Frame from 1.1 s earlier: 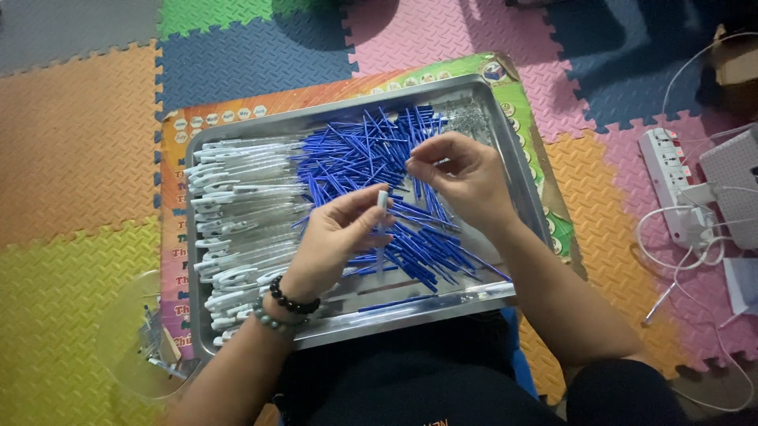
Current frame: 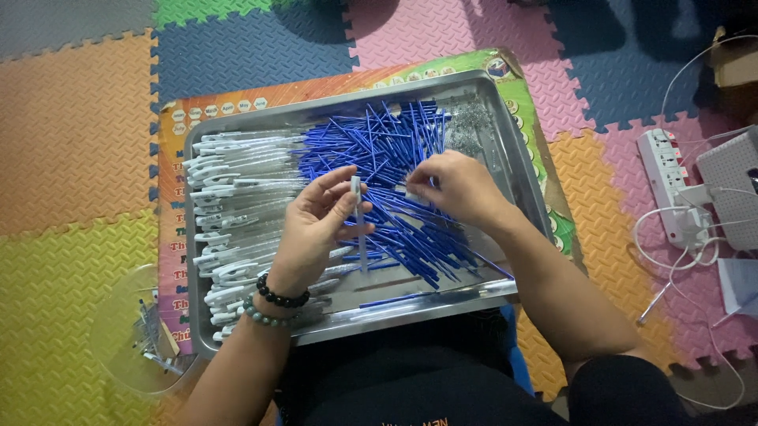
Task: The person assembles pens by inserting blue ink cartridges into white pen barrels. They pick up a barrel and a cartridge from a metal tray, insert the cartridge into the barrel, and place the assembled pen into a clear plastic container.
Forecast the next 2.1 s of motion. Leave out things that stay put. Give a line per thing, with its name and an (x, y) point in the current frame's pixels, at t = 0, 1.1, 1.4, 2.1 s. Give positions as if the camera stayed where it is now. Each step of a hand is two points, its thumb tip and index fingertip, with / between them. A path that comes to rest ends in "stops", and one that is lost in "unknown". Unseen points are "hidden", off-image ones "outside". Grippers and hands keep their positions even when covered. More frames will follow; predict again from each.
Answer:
white and clear pen barrel: (359, 220) (364, 230) (368, 233) (372, 234)
left hand: (353, 195)/(354, 168) (365, 201)/(367, 180) stops
right hand: (410, 190)/(413, 186) (417, 202)/(404, 184) (414, 195)/(398, 181) (412, 174)/(409, 149)

